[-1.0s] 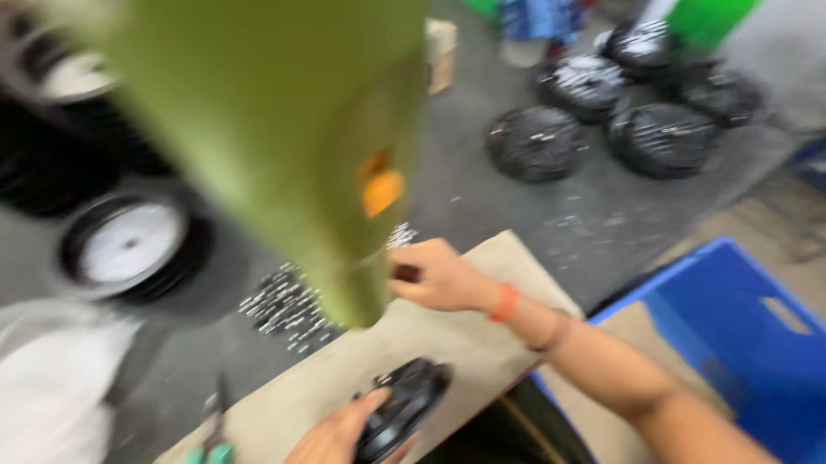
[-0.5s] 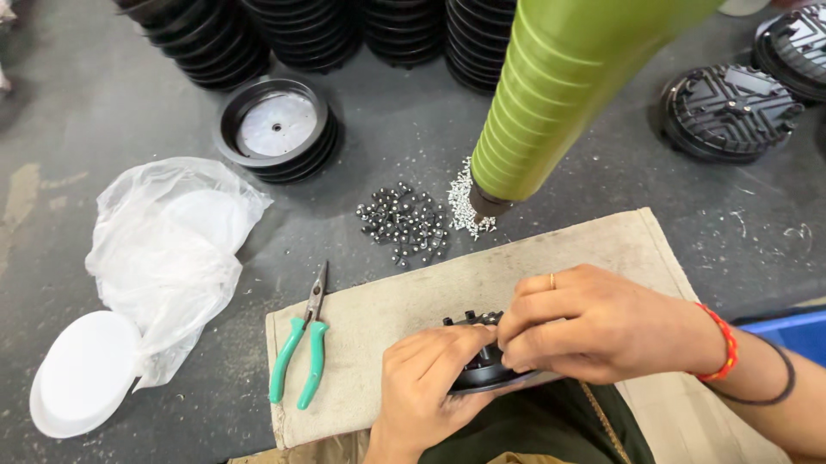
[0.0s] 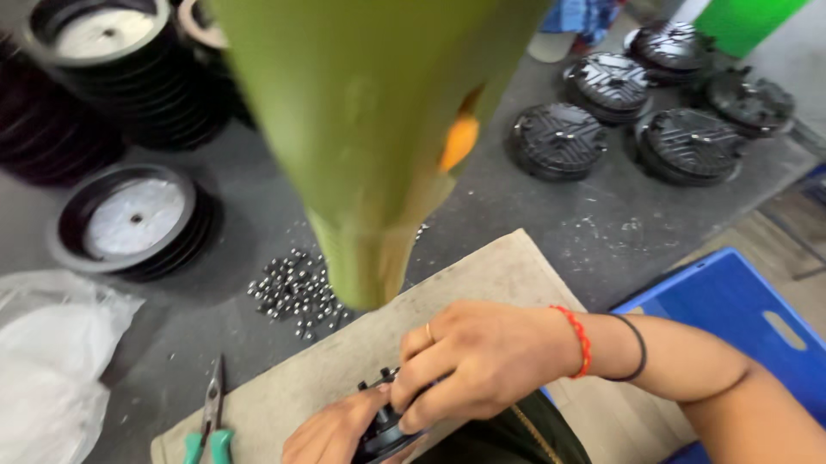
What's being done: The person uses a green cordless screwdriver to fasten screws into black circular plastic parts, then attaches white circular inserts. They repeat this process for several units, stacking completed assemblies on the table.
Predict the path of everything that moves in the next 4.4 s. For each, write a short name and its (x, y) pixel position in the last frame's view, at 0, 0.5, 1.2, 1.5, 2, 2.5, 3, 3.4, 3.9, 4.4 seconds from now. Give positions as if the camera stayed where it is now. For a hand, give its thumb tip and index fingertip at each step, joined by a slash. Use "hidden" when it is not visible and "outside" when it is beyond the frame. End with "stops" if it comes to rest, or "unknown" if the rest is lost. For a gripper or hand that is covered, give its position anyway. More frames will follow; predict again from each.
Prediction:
green electric screwdriver: (374, 110) (374, 110) (508, 103) (596, 234) (586, 228) (589, 225) (589, 210) (570, 112) (289, 92) (289, 92)
black round housing with white insert: (390, 423) (400, 423) (381, 441) (367, 438) (357, 445) (361, 446) (355, 433) (380, 419) (489, 375) (641, 215)
left hand: (406, 419)/(381, 386) (392, 415)/(371, 385) (430, 406)/(388, 370) (434, 402)/(398, 363) (437, 403)/(400, 359) (435, 402)/(401, 358) (435, 388)/(398, 349) (410, 402)/(370, 369) (422, 403)/(399, 358) (383, 390)/(372, 369)
right hand: (426, 413)/(410, 425) (438, 406)/(412, 428) (389, 298)/(387, 232) (500, 350)/(490, 279) (490, 346)/(479, 288) (490, 347)/(480, 289) (460, 337)/(470, 294) (418, 370)/(407, 299) (506, 352)/(504, 322) (659, 252)/(647, 248)

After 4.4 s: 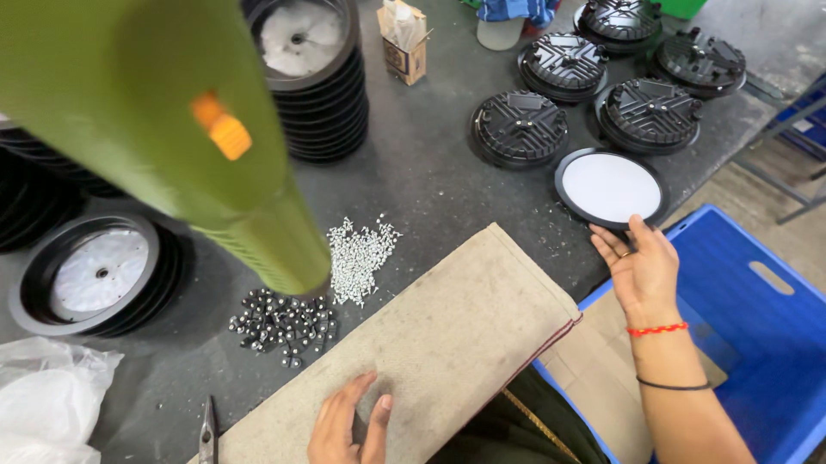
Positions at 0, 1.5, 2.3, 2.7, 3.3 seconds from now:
green electric screwdriver: (168, 110) (168, 110) (168, 110) (459, 85) (534, 206)
black round housing with white insert: (610, 189) (582, 221) stops
black round housing: (88, 275) (81, 273) (378, 389) (385, 388) (385, 388)
left hand: (384, 401)/(369, 382) (137, 278)/(139, 271) (320, 352)/(336, 346) (269, 321)/(263, 331) (322, 347)/(310, 338)
right hand: (636, 222)/(625, 219) (456, 265)/(454, 257) (451, 213)/(446, 204) (336, 206)/(335, 174) (395, 315)/(403, 292)

